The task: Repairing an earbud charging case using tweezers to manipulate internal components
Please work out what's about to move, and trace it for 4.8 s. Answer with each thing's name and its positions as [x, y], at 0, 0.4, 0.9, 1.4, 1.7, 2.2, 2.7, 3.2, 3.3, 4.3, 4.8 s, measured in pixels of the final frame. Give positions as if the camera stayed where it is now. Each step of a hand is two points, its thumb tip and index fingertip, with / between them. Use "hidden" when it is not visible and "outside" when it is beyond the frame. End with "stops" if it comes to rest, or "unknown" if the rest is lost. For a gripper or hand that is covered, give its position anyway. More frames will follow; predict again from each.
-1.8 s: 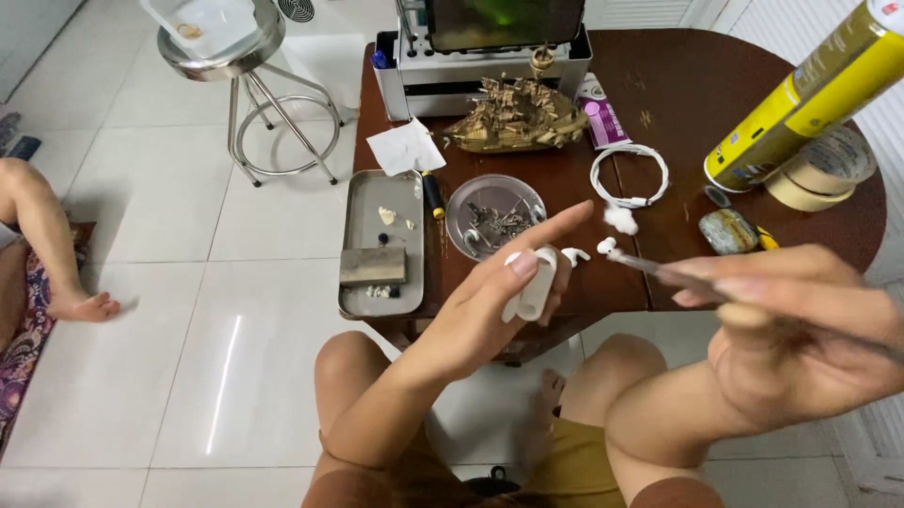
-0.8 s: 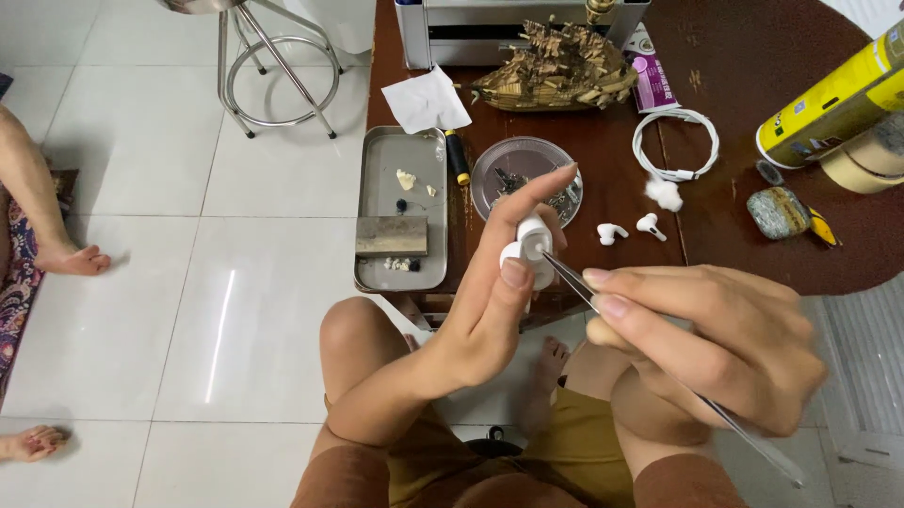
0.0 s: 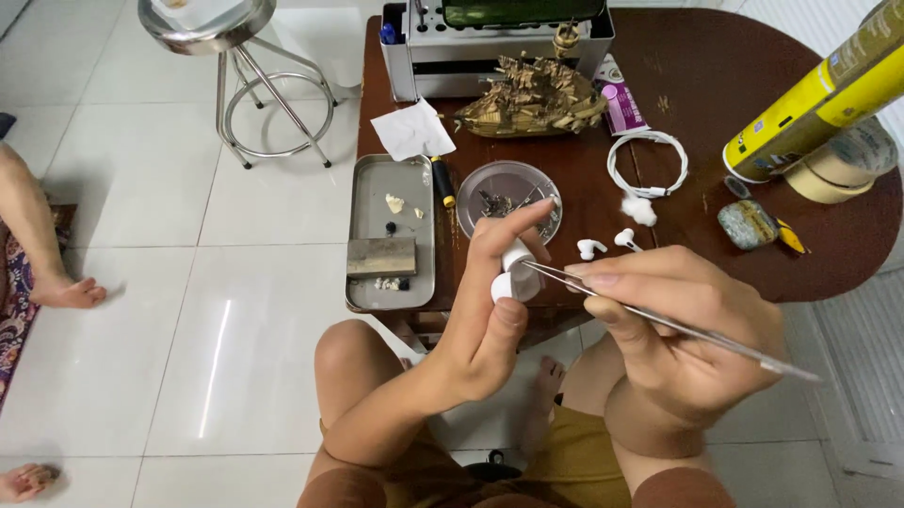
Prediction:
metal tweezers: [670, 322] [652, 324] [652, 340] [639, 318] [603, 338] [602, 343] [601, 340] [639, 341] [641, 340] [608, 344] [608, 334]
left hand: [508, 302]/[543, 206] [506, 294]/[541, 203] [477, 269]/[535, 187] [483, 272]/[531, 187] [489, 278]/[532, 188] [497, 280]/[531, 192] [487, 280]/[528, 189] [482, 277]/[532, 188] [484, 275]/[533, 188] [496, 282]/[527, 193] [503, 283]/[535, 196]
right hand: [594, 297]/[594, 285] [577, 292]/[577, 282] [578, 302]/[580, 286] [568, 287]/[571, 275] [545, 296]/[553, 286] [543, 296]/[552, 286] [538, 296]/[543, 281] [557, 302]/[561, 290] [563, 303]/[568, 290] [545, 299]/[553, 286] [547, 296]/[556, 280]

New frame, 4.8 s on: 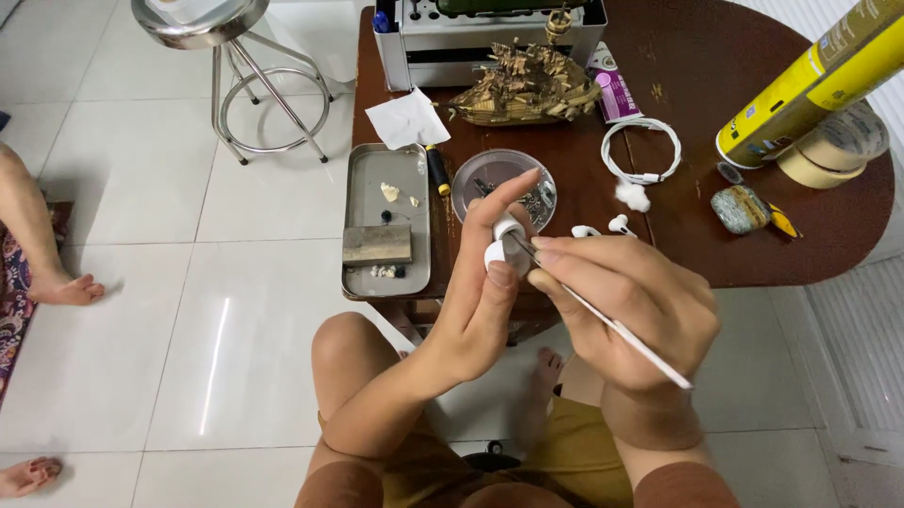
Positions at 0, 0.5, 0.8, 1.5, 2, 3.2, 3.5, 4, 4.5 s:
white earbud charging case: [508, 250] [490, 244] [489, 248] [495, 248] [494, 247] [501, 246] [502, 247] [500, 246] [497, 240]
metal tweezers: [600, 313] [613, 319] [608, 313] [617, 305] [617, 305] [620, 301] [622, 302] [630, 303] [634, 309]
left hand: [496, 262]/[529, 179] [449, 230]/[516, 168] [454, 244]/[515, 169] [450, 231]/[531, 171] [456, 233]/[528, 168] [475, 254]/[525, 171] [474, 253]/[527, 172] [466, 243]/[529, 169] [453, 202]/[537, 169]
right hand: [541, 277]/[549, 261] [549, 284]/[557, 271] [541, 277]/[545, 268] [552, 271]/[558, 258] [550, 271]/[559, 258] [555, 267]/[562, 257] [557, 270]/[561, 259] [563, 270]/[566, 262] [562, 276]/[569, 268]

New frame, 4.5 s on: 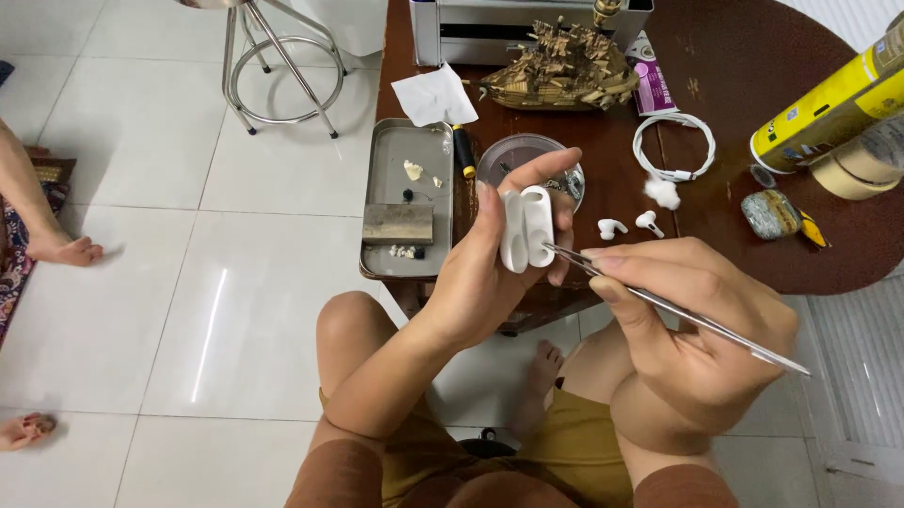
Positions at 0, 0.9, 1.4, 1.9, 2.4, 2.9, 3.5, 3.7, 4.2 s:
white earbud charging case: [527, 229] [525, 228] [524, 225] [529, 233] [532, 234] [542, 244] [537, 236] [522, 230] [527, 234]
metal tweezers: [675, 309] [653, 298] [652, 296] [696, 296] [699, 284] [702, 275] [683, 276] [689, 279] [692, 294]
left hand: [487, 185]/[573, 157] [485, 190]/[568, 157] [486, 190]/[563, 151] [487, 188]/[581, 163] [487, 187]/[589, 166] [500, 196]/[612, 175] [493, 188]/[590, 172] [476, 187]/[568, 166] [481, 192]/[575, 171]
right hand: [600, 270]/[607, 263] [587, 265]/[593, 253] [586, 264]/[593, 252] [624, 255]/[627, 254] [626, 245]/[628, 245] [631, 242]/[639, 239] [610, 256]/[613, 254] [616, 258]/[619, 254] [615, 267]/[622, 250]

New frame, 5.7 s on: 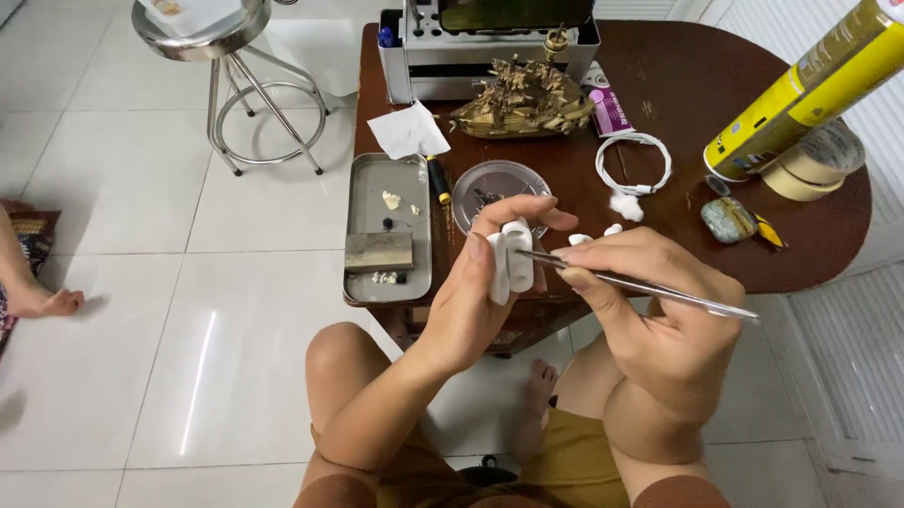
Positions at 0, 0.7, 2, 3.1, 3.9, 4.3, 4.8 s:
white earbud charging case: [511, 260] [507, 252] [492, 239] [483, 234] [492, 240] [495, 249] [495, 260]
metal tweezers: [636, 284] [632, 271] [610, 251] [666, 240] [605, 256] [632, 266] [665, 260]
left hand: [478, 237]/[548, 206] [478, 232]/[545, 199] [455, 211]/[531, 190] [441, 204]/[518, 185] [453, 204]/[527, 185] [456, 210]/[537, 194] [459, 229]/[536, 212]
right hand: [570, 263]/[575, 253] [568, 251]/[573, 242] [550, 231]/[555, 225] [605, 224]/[608, 227] [546, 234]/[552, 227] [565, 240]/[569, 241] [640, 252]/[642, 248]

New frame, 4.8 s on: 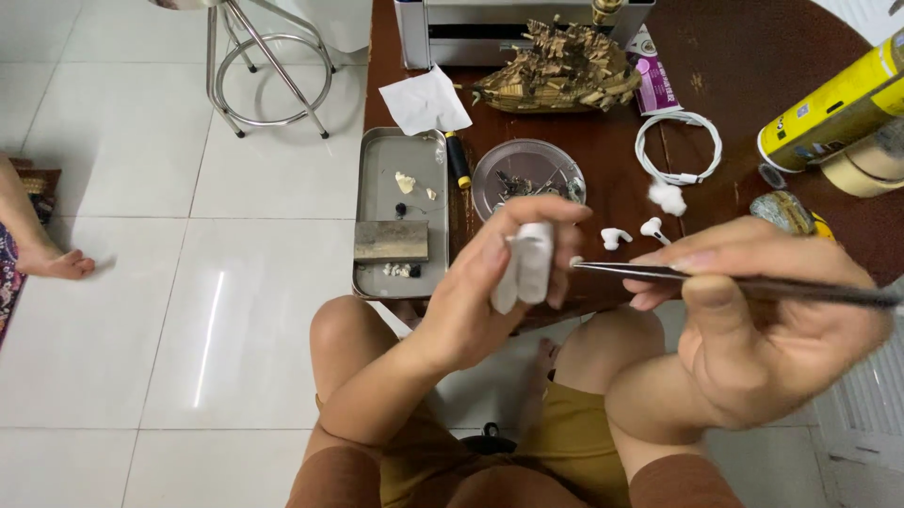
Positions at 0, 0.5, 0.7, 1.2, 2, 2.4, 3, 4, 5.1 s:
white earbud charging case: [525, 265] [520, 253] [519, 250] [520, 253] [483, 254] [483, 264] [483, 269] [480, 279] [481, 283]
metal tweezers: [736, 282] [705, 291] [681, 285] [675, 278] [724, 245] [724, 249] [754, 264] [755, 292] [741, 283]
left hand: [487, 229]/[575, 209] [475, 200]/[581, 173] [474, 201]/[574, 169] [475, 205]/[577, 169] [564, 294]/[557, 238] [562, 281]/[557, 261] [553, 266]/[560, 261] [570, 293]/[555, 275] [571, 301]/[559, 284]
right hand: [709, 274]/[704, 262] [632, 251]/[630, 246] [610, 246]/[609, 248] [603, 241]/[602, 245] [682, 240]/[662, 242] [676, 250]/[657, 245] [701, 268]/[675, 252] [693, 310]/[673, 280] [670, 298]/[655, 278]

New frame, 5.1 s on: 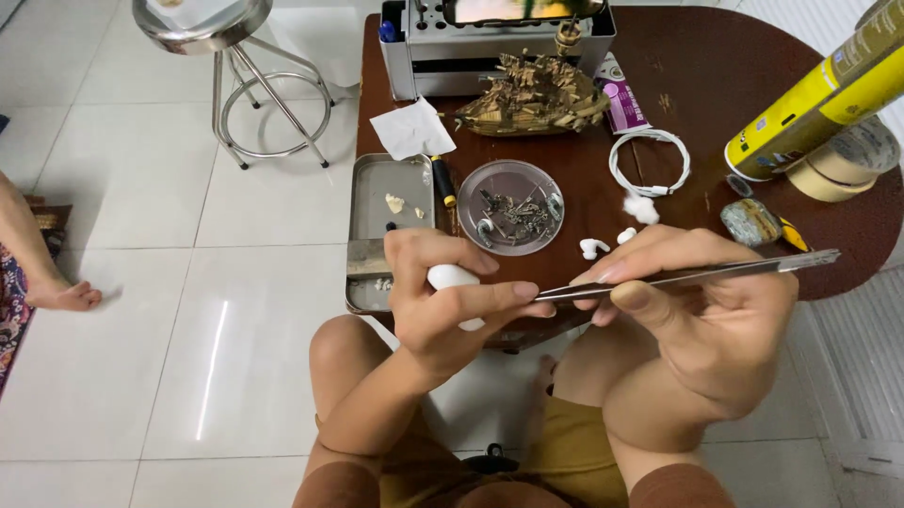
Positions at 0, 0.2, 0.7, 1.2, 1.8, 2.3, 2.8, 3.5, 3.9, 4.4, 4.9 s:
white earbud charging case: [455, 288] [454, 290] [448, 298] [445, 289] [449, 282] [450, 278] [478, 259] [501, 276] stops
metal tweezers: [685, 277] [686, 279] [679, 278] [673, 273] [671, 267] [672, 265] [691, 268] [629, 311] [625, 314] [621, 326] [620, 328]
left hand: [540, 302]/[526, 285] [541, 307]/[522, 288] [538, 298]/[517, 288] [532, 287]/[516, 280] [535, 285]/[517, 270] [539, 284]/[516, 270] [457, 249]/[519, 231] [467, 245]/[559, 230] [462, 229]/[561, 227] [459, 211]/[563, 222] [462, 211]/[561, 220]
right hand: [623, 292]/[613, 277] [624, 295]/[615, 275] [618, 295]/[609, 274] [613, 288]/[604, 269] [607, 279]/[602, 259] [609, 276]/[603, 258] [624, 269]/[621, 259] [561, 293]/[567, 275] [561, 295]/[564, 281] [547, 311]/[554, 291] [540, 310]/[547, 293]

